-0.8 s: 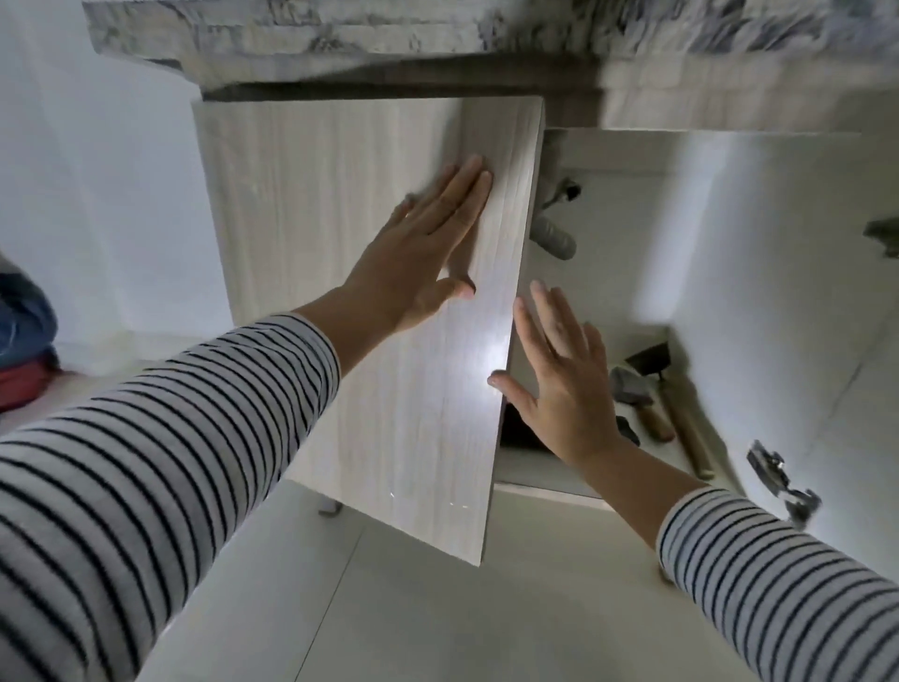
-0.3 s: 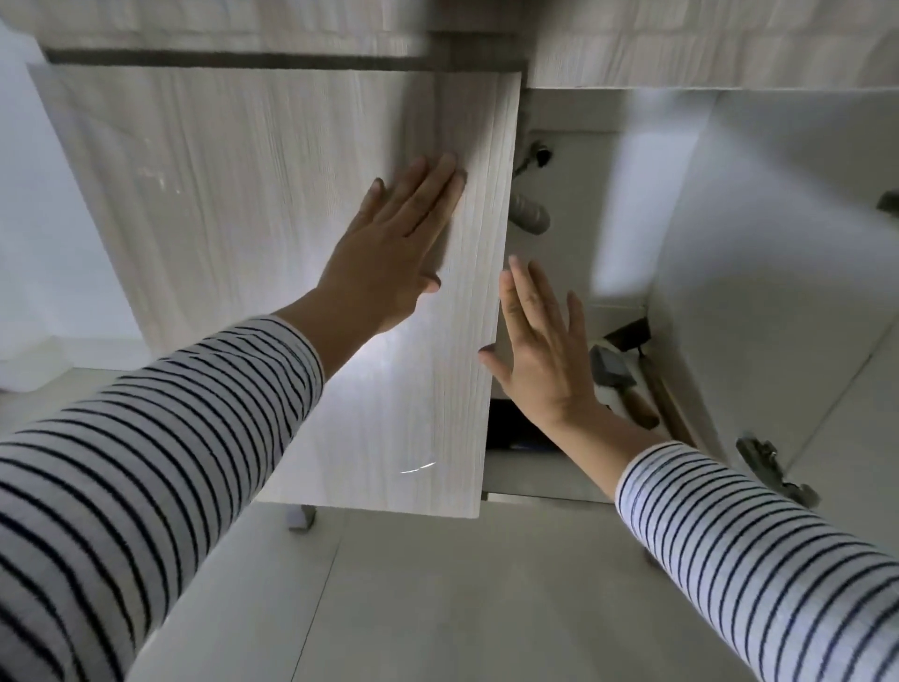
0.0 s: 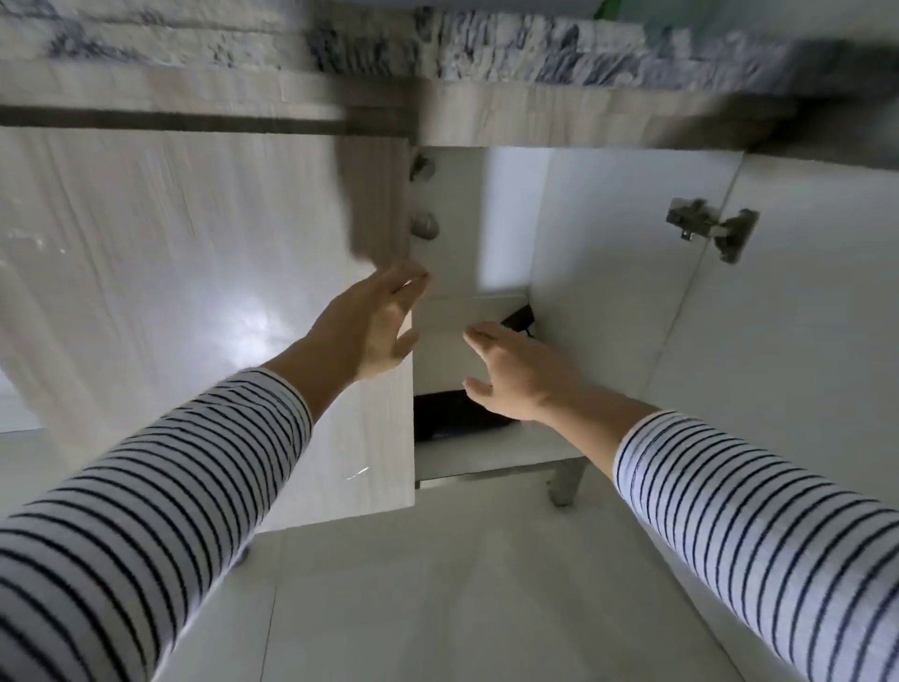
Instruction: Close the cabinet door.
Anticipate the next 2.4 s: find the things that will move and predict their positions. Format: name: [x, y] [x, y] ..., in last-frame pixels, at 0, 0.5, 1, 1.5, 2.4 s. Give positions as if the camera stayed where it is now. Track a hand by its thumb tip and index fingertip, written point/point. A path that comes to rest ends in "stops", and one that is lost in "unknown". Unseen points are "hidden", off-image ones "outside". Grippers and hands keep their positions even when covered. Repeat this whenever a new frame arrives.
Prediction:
wood-grain cabinet door: [801, 380] [801, 380] [841, 421] [767, 451] [594, 324]
left hand: [412, 331]/[423, 277] outside outside outside [410, 244]/[435, 148]
right hand: [461, 373]/[465, 327] outside outside outside [502, 306]/[491, 218]

